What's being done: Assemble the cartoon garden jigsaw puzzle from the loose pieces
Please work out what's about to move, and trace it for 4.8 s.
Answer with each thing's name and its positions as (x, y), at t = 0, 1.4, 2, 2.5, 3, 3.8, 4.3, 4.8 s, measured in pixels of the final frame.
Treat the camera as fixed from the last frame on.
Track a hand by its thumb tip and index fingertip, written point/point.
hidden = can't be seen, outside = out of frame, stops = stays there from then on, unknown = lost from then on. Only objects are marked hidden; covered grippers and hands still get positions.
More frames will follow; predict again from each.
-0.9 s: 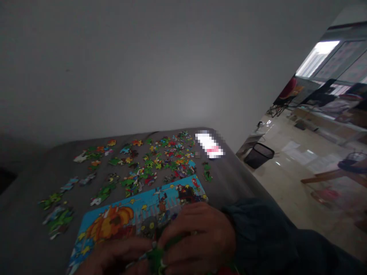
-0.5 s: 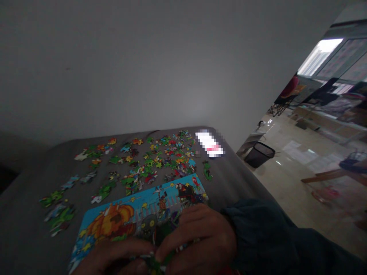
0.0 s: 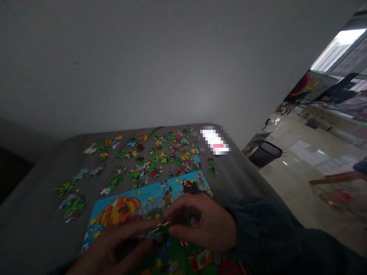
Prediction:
blue-gray puzzle piece: hidden (156, 233) (158, 234) (157, 231) (159, 235) (156, 241) (153, 246) (152, 248)
green and white puzzle piece: (163, 228) (169, 225) (168, 228) (170, 228) (168, 228) (172, 229) (173, 231) (173, 236)
right hand: (167, 235)/(165, 221) (166, 242)/(171, 219) (166, 242)/(171, 224) (167, 237)/(167, 230) (167, 237)/(167, 231) (166, 244)/(163, 238) (165, 243)/(164, 240) (166, 248)/(163, 245)

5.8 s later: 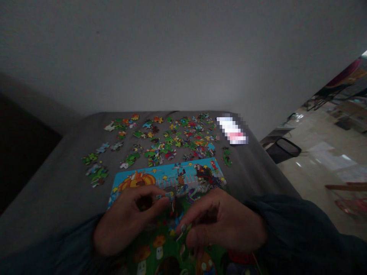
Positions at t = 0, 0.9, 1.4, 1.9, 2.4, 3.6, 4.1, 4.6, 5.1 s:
blue-gray puzzle piece: (183, 231) (176, 206) (180, 200) (199, 173) (188, 181) (189, 181) hidden hidden hidden
green and white puzzle piece: (170, 203) (170, 205) (170, 206) (154, 180) (160, 183) (163, 185) (176, 189) (181, 193) (193, 166)
left hand: (173, 202)/(172, 212) (180, 204)/(181, 216) (173, 196)/(181, 197) (153, 180)/(150, 174) (156, 183)/(154, 180) (158, 183)/(157, 182) (171, 194)/(175, 182) (173, 201)/(178, 187) (165, 187)/(168, 184)
right hand: (183, 239)/(176, 230) (177, 214)/(175, 208) (182, 200)/(187, 201) (197, 173)/(194, 166) (188, 186)/(182, 179) (188, 185)/(186, 180) (182, 204)/(175, 176) (183, 197)/(177, 187) (194, 172)/(192, 161)

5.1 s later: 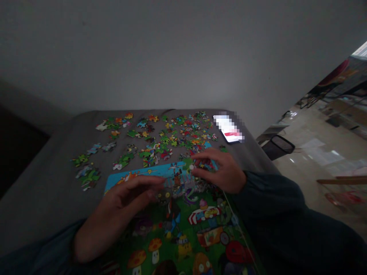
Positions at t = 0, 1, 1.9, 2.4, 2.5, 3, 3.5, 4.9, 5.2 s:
left hand: (160, 190)/(164, 185) (118, 167)/(118, 157) (110, 162)/(107, 154) (131, 152)/(130, 145) (132, 153)/(128, 148) (126, 151)/(120, 146) (123, 143)/(124, 139) (124, 113)/(121, 111) (126, 117)/(125, 116)
right hand: (190, 172)/(189, 161) (199, 160)/(195, 160) (198, 162)/(194, 163) (196, 163)/(192, 165) (196, 163)/(192, 165) (196, 164)/(192, 166) (195, 164)/(190, 166) (193, 166)/(188, 168) (192, 166)/(187, 169)

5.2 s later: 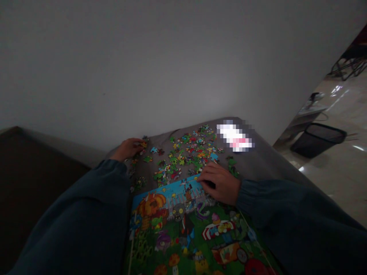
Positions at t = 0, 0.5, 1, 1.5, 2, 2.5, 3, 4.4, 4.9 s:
yellow-orange puzzle piece: (143, 144) (137, 139) (135, 141) (134, 155) (137, 148) (126, 146) (106, 177) (128, 192) (141, 213)
orange-red puzzle piece: hidden hidden hidden hidden hidden (120, 149) (104, 184) (120, 200) (142, 221)
left hand: (145, 144)/(145, 143) (144, 141)/(141, 137) (141, 145)/(139, 138) (131, 161)/(136, 154) (141, 147)/(140, 145) (127, 143)/(127, 142) (106, 170)/(107, 171) (134, 194)/(141, 182) (149, 220)/(159, 207)

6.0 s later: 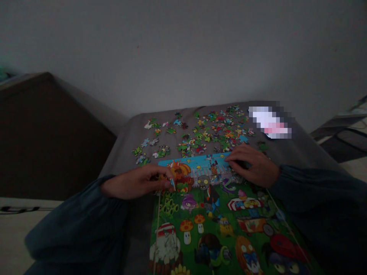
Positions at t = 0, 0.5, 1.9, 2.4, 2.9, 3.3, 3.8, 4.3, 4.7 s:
yellow-orange puzzle piece: (163, 177) (161, 170) hidden hidden hidden hidden hidden (163, 151) (193, 168)
orange-red puzzle piece: (170, 183) (167, 177) hidden hidden hidden hidden hidden hidden (196, 185)
left hand: (175, 186)/(173, 191) (173, 179)/(171, 176) (164, 170)/(169, 179) (169, 163)/(165, 168) (170, 175)/(162, 162) (170, 176)/(164, 161) (177, 171)/(167, 163) (170, 152)/(175, 149) (199, 170)/(204, 161)

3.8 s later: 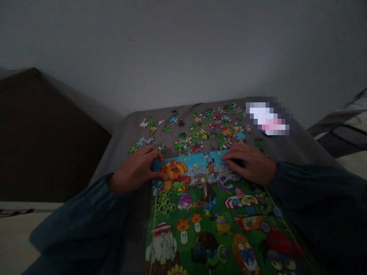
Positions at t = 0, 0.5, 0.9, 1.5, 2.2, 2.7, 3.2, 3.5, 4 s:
yellow-orange puzzle piece: hidden (157, 153) (188, 170) (199, 182) (207, 182) (203, 177) (198, 177) (205, 180) (204, 182)
orange-red puzzle piece: hidden hidden (191, 188) (206, 195) (213, 202) (213, 183) (217, 179) stops
left hand: (171, 173)/(162, 164) (163, 153)/(169, 149) (194, 172)/(199, 162) (204, 188)/(208, 168) (210, 183)/(209, 185) (209, 178)/(202, 195) (212, 180)/(203, 190) (214, 183)/(203, 194) (215, 186)/(204, 192)
right hand: (227, 160)/(222, 162) (227, 160)/(221, 162) (227, 168)/(217, 162) (220, 183)/(209, 178) (216, 183)/(211, 178) (219, 182)/(206, 172) (216, 190)/(216, 180) (212, 191)/(212, 186) (216, 184)/(216, 187)

